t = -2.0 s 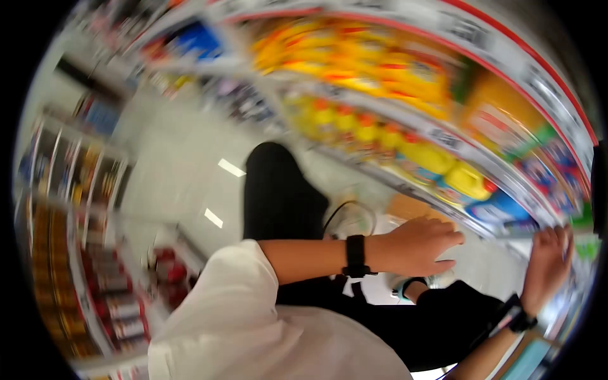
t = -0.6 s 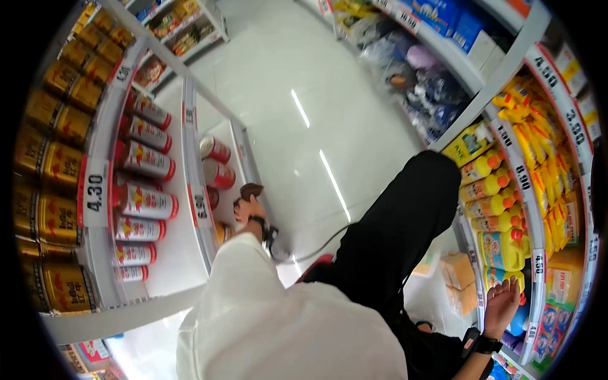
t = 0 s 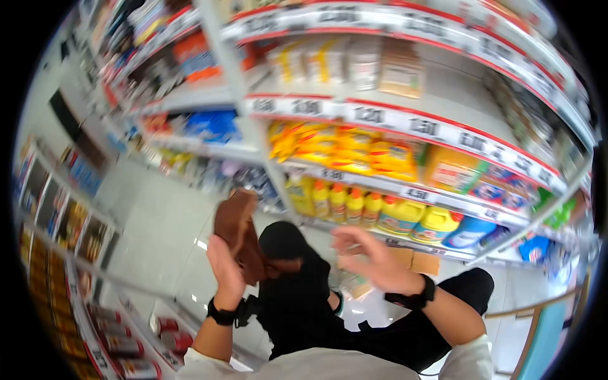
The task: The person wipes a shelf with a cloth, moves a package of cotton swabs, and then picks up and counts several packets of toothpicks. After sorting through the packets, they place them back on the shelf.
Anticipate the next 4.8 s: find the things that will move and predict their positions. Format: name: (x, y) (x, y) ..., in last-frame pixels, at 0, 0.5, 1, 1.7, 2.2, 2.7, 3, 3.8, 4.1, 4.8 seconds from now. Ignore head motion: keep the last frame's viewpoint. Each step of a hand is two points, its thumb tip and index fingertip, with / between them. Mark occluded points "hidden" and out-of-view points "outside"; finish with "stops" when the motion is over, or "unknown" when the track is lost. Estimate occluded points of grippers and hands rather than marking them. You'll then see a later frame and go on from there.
brown cloth: (243, 237) (439, 211) (444, 175) (496, 205) (507, 196) (481, 100) (477, 83) (466, 106) (472, 102) (505, 126)
left hand: (212, 229)/(233, 214) (424, 244)/(430, 192) (457, 141)/(449, 117) (478, 184)/(489, 154) (514, 186)/(499, 174) (472, 73)/(480, 74) (466, 41)/(479, 42) (477, 112)/(475, 94) (481, 130)/(478, 111) (507, 140)/(508, 118)
right hand: (341, 261)/(336, 232) (440, 208)/(430, 206) (460, 189)/(458, 172) (513, 222)/(517, 168) (544, 206)/(532, 163) (506, 195)/(493, 173) (494, 193)/(481, 176) (482, 195)/(467, 182) (486, 197)/(471, 186) (486, 200)/(472, 190)

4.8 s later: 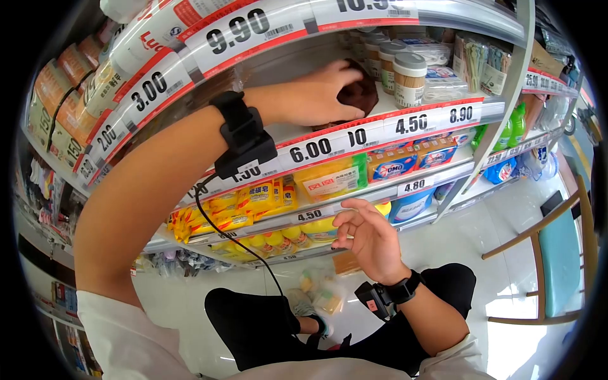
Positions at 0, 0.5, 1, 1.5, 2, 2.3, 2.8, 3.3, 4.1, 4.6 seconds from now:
brown cloth: (357, 93) (366, 90) (299, 84) (279, 77) (279, 73) (306, 65) hidden hidden (339, 64) (345, 67)
left hand: (362, 113)/(361, 77) (353, 109)/(377, 92) (309, 90)/(296, 86) (285, 62)/(269, 61) (265, 60)/(252, 60) (315, 55)/(304, 50) unknown
right hand: (366, 207)/(344, 202) (366, 227)/(347, 224) (362, 245)/(343, 241) (376, 244)/(355, 238) (359, 249)/(338, 245) (363, 238)/(344, 235) (346, 238)/(332, 233) (343, 238)/(330, 234) (339, 242)/(326, 239) (331, 243)/(318, 240)

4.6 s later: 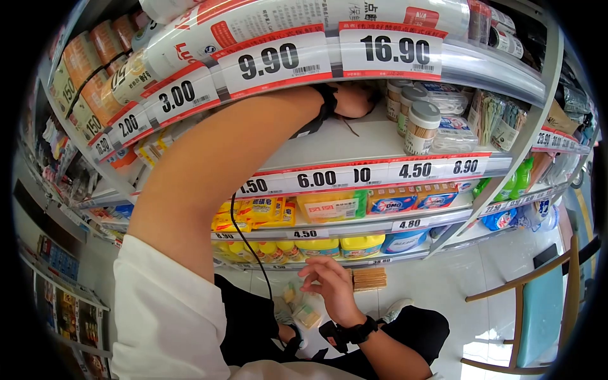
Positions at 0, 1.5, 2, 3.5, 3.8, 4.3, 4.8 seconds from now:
brown cloth: (366, 100) (377, 138) (378, 146) (339, 127) (377, 199) (313, 274) (309, 271)
pack of wooden cotton swabs: hidden hidden hidden hidden (205, 171) (205, 171) (227, 162)
left hand: (372, 98)/(375, 90) (375, 148)/(394, 128) (363, 149)/(394, 140) (311, 144)/(349, 135) (345, 251)/(380, 245) (276, 229)/(281, 194) (223, 174)/(238, 144)
right hand: (320, 265)/(308, 259) (308, 268)/(299, 262) (301, 265)/(292, 261) (309, 265)/(299, 262) (330, 262)/(306, 253) (351, 254)/(313, 246) (343, 253)/(310, 247)

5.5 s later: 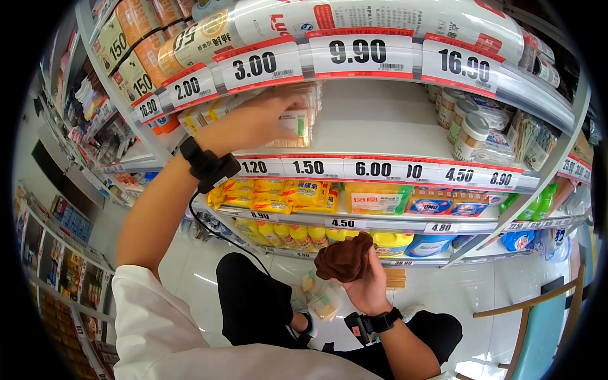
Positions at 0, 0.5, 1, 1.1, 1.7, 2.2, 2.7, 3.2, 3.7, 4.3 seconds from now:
brown cloth: (344, 258) (345, 259) (342, 259) (342, 260) (402, 215) (373, 139) (383, 114) (369, 91) (376, 81) (399, 83)
pack of wooden cotton swabs: (293, 128) (295, 113) (298, 112) (297, 113) (292, 115) stops
left hand: (292, 137)/(299, 103) (288, 115)/(294, 88) (291, 122)/(303, 87) (296, 140)/(318, 109) (383, 243)/(404, 234) (392, 120)/(393, 119) (393, 127)/(392, 111) (383, 101)/(374, 86) (392, 90)/(378, 74) (410, 92)/(408, 82)
right hand: (375, 245)/(347, 236) (375, 247)/(349, 238) (373, 247)/(345, 239) (374, 246)/(347, 237) (386, 250)/(360, 232) (373, 259)/(343, 250) (372, 267)/(344, 258) (388, 278)/(354, 266) (406, 279)/(377, 267) (399, 277)/(372, 267)

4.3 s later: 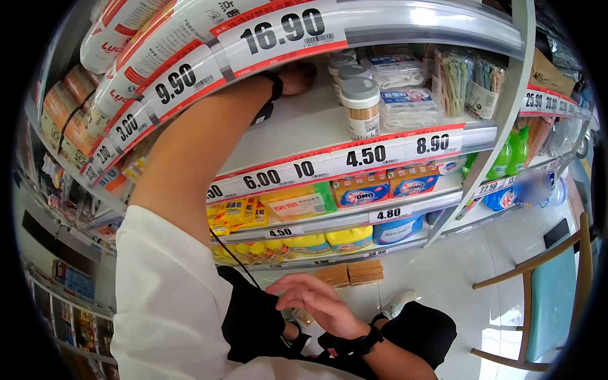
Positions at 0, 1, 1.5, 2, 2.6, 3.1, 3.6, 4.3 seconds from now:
brown cloth: (303, 74) (305, 98) (282, 128) (258, 163) (179, 330) outside outside outside
left hand: (315, 80)/(315, 69) (320, 110)/(325, 93) (280, 142)/(304, 125) (220, 205)/(257, 186) (170, 328)/(166, 323) outside outside (132, 316)/(142, 304)
right hand: (306, 289)/(280, 279) (284, 290)/(263, 280) (281, 286)/(264, 276) (269, 278)/(255, 270) (263, 271)/(255, 267) (265, 267)/(258, 270) (268, 280)/(266, 282) (304, 271)/(306, 274)

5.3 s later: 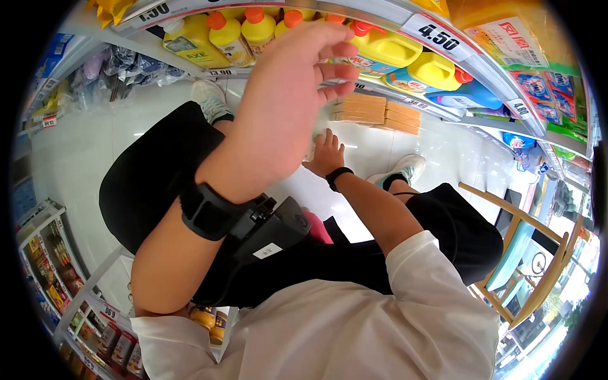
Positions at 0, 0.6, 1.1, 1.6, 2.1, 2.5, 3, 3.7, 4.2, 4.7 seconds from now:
bunch of clear toothpick packets: hidden (314, 149) (319, 156) (310, 148) (310, 147) (309, 135) (314, 129) (324, 132) (329, 161) (339, 166)
single clear toothpick packet: hidden hidden hidden (334, 196) (329, 205) (348, 175) (349, 148) (341, 155) (335, 172) (343, 173)
left hand: (332, 33)/(346, 29) (315, 142)/(307, 145) (333, 161)/(331, 158) (306, 152)/(302, 147) (310, 150)/(308, 141) (309, 137)/(311, 132) (334, 143)/(335, 136) (327, 136)/(340, 134) (334, 158)/(333, 154) (270, 122)/(270, 123)
right hand: (305, 161)/(320, 136) (326, 169)/(335, 150) (319, 176)/(335, 156) (334, 195)/(351, 179) (336, 200)/(340, 194) (358, 179)/(354, 176) (348, 169)/(345, 167) (350, 177)/(351, 179) (339, 175)/(337, 169) (346, 174)/(343, 168)

